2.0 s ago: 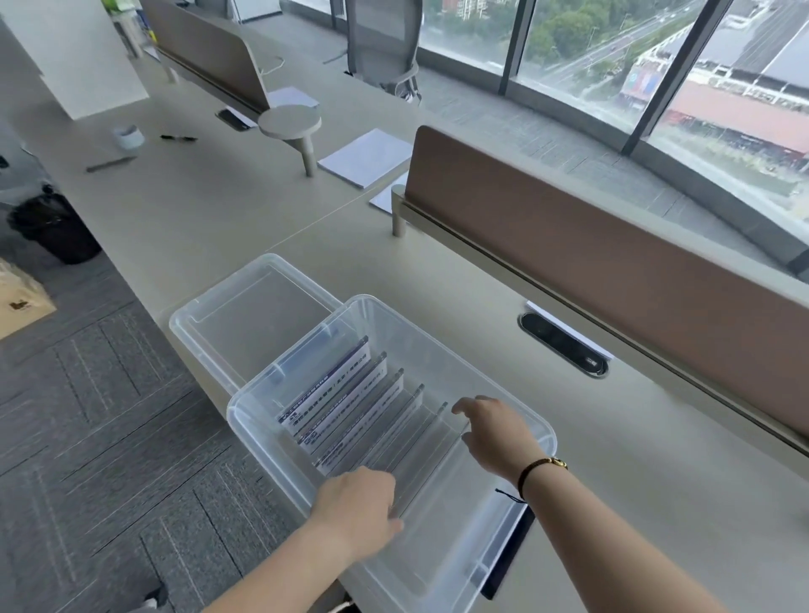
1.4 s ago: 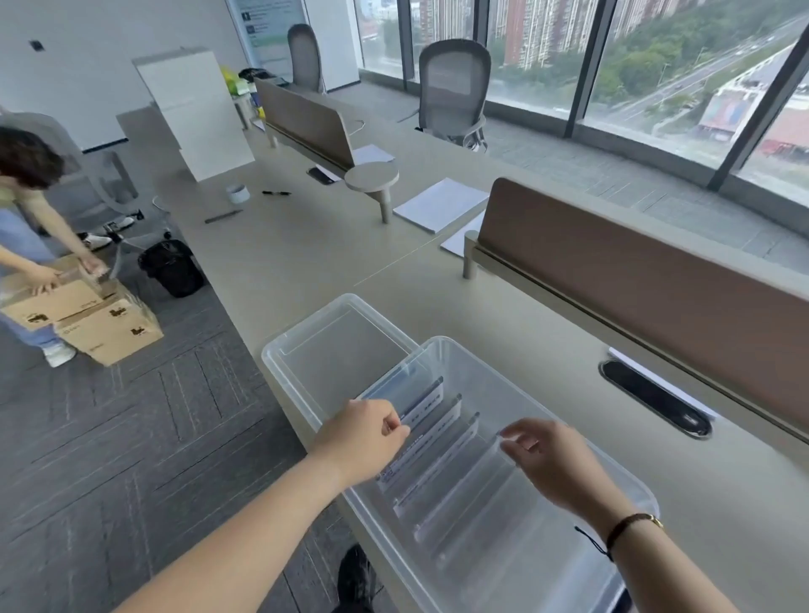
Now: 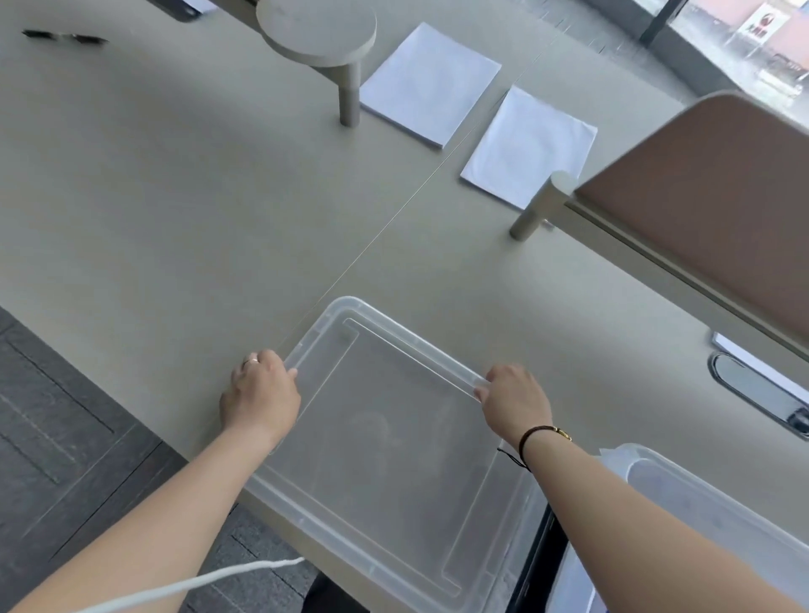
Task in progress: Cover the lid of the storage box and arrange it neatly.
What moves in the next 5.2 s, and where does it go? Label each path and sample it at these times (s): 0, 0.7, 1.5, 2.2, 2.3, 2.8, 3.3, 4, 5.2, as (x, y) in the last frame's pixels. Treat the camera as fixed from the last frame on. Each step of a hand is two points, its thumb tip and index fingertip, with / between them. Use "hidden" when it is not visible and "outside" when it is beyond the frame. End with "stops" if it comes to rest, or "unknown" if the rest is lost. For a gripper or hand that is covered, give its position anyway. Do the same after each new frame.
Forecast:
clear plastic box lid: (392, 461) (348, 384) (606, 549) outside outside outside outside outside (727, 576)
clear storage box with black latches: (689, 556) (689, 556) (689, 556) (689, 556) (689, 556) (689, 556) outside (647, 610) (680, 555)
left hand: (285, 368)/(273, 372) (239, 244)/(230, 244) (486, 361)/(466, 363) (622, 583)/(581, 571) (623, 596)/(582, 587) (613, 597)/(586, 610) (612, 595)/outside (607, 544)/(588, 564) (656, 490)/(594, 479)
right hand: (482, 386)/(490, 393) (486, 314)/(494, 308) (807, 488)/(799, 468) outside outside outside outside outside outside

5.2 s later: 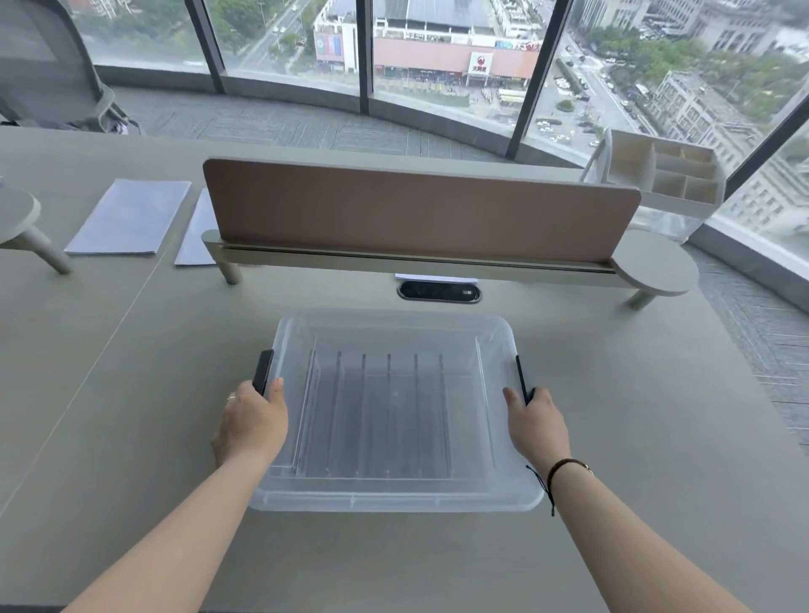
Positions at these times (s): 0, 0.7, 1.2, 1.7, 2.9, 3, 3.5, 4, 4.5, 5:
left hand: (271, 378)/(257, 397) (270, 380)/(256, 399) (283, 382)/(256, 392) (303, 384)/(252, 387) (387, 390)/(370, 342) (388, 389)/(371, 341) (388, 383)/(372, 337) (370, 403)/(359, 357) (376, 407)/(356, 353) (378, 409)/(356, 353)
right hand: (511, 389)/(522, 408) (517, 392)/(522, 409) (519, 391)/(524, 407) (488, 395)/(524, 396) (407, 381)/(418, 341) (408, 380)/(419, 341) (408, 380)/(420, 342) (421, 406)/(434, 361) (415, 411)/(432, 361) (412, 413)/(430, 362)

